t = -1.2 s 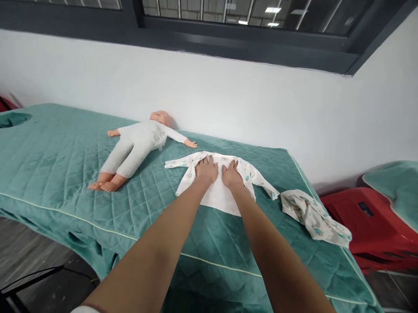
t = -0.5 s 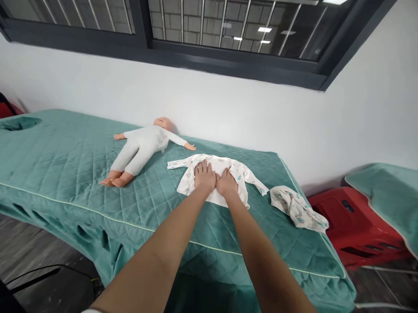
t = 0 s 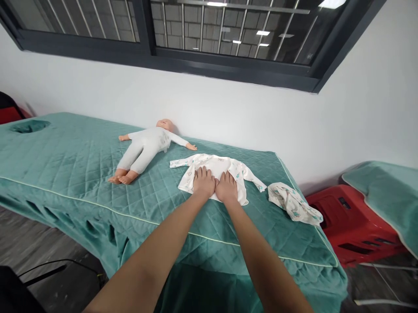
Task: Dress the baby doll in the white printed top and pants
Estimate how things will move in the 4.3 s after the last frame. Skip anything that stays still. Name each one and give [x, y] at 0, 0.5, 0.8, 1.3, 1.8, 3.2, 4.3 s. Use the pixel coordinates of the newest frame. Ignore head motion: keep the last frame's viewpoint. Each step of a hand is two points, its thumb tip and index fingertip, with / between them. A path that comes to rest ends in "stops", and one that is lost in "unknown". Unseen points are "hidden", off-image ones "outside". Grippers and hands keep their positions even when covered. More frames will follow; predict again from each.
left hand: [214, 176]/[210, 171] [210, 188]/[207, 192] [209, 186]/[207, 193] [186, 167]/[186, 161] [178, 157]/[176, 152] [188, 184]/[188, 184] [194, 194]/[202, 186]
right hand: [217, 178]/[224, 172] [224, 195]/[224, 200] [224, 196]/[226, 202] [208, 175]/[208, 168] [201, 165]/[206, 156] [203, 163]/[203, 156] [215, 164]/[215, 158]

